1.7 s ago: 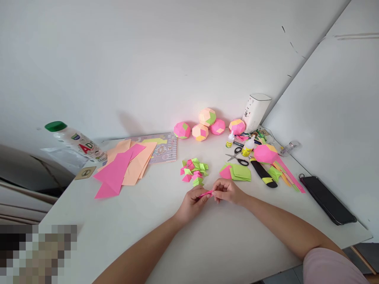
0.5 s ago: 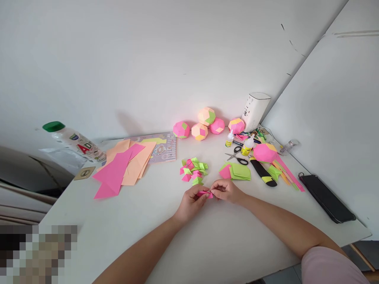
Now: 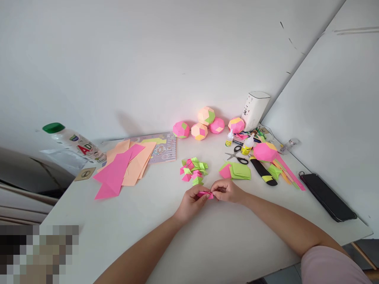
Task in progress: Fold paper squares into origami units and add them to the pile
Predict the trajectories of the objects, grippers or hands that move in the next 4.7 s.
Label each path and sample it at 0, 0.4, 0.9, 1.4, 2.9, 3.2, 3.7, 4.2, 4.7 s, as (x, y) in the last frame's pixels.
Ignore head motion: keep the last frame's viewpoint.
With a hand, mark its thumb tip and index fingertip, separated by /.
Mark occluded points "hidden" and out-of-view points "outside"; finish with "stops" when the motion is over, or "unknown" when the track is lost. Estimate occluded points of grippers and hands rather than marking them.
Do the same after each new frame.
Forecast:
left hand: (208, 194)/(211, 194) (209, 195)/(211, 195) (210, 194)/(211, 196) (209, 195)/(211, 197) (208, 193)/(209, 199) (208, 192)/(206, 197) (206, 190)/(199, 197) (211, 194)/(208, 197) (203, 187)/(204, 199)
right hand: (214, 194)/(212, 196) (214, 195)/(213, 196) (215, 195)/(214, 198) (215, 196)/(214, 198) (213, 195)/(214, 197) (214, 195)/(217, 196) (216, 190)/(218, 191) (214, 192)/(216, 192) (217, 192)/(216, 195)

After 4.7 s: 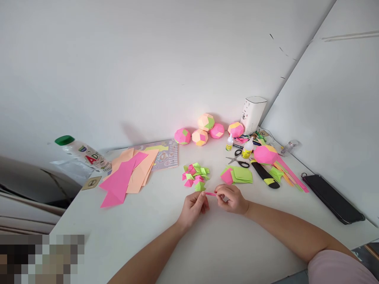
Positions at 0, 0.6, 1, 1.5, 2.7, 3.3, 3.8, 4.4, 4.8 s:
left hand: (205, 192)/(206, 204) (206, 192)/(206, 200) (207, 192)/(206, 200) (207, 193)/(207, 201) (206, 192)/(207, 206) (205, 192)/(207, 205) (210, 193)/(213, 202) (210, 196)/(216, 192) (209, 197)/(211, 187)
right hand: (219, 196)/(218, 199) (214, 202)/(213, 199) (215, 199)/(213, 197) (213, 202)/(212, 199) (213, 201)/(208, 199) (212, 201)/(208, 202) (213, 199)/(211, 202) (212, 194)/(212, 197) (211, 194)/(211, 195)

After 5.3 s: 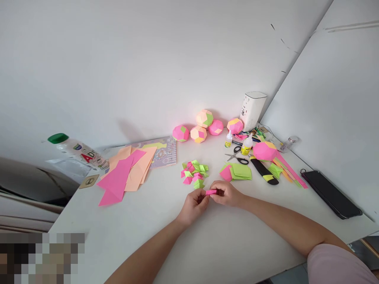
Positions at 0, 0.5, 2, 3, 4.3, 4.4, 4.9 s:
left hand: (210, 195)/(208, 201) (210, 195)/(205, 202) (207, 190)/(210, 196) (209, 193)/(212, 186) stops

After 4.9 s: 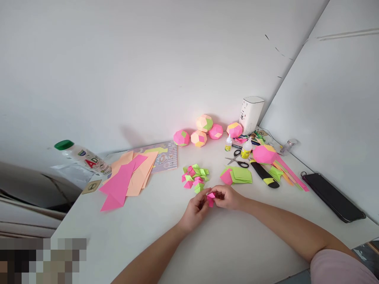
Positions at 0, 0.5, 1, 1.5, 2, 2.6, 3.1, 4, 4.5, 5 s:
left hand: (209, 201)/(212, 190) (210, 198)/(209, 189) (210, 197)/(210, 191) (208, 194)/(211, 190) (209, 199)/(211, 188) (209, 200)/(209, 186) (208, 202)/(210, 188) (207, 194)/(207, 198) (206, 193)/(209, 191) (210, 198)/(210, 188)
right hand: (214, 201)/(209, 197) (213, 199)/(213, 193) (213, 198)/(217, 193) (212, 198)/(210, 199) (213, 197)/(212, 198) (212, 201)/(212, 200) (216, 200)/(218, 200) (211, 198)/(218, 204) (212, 201)/(211, 202) (212, 200)/(210, 202)

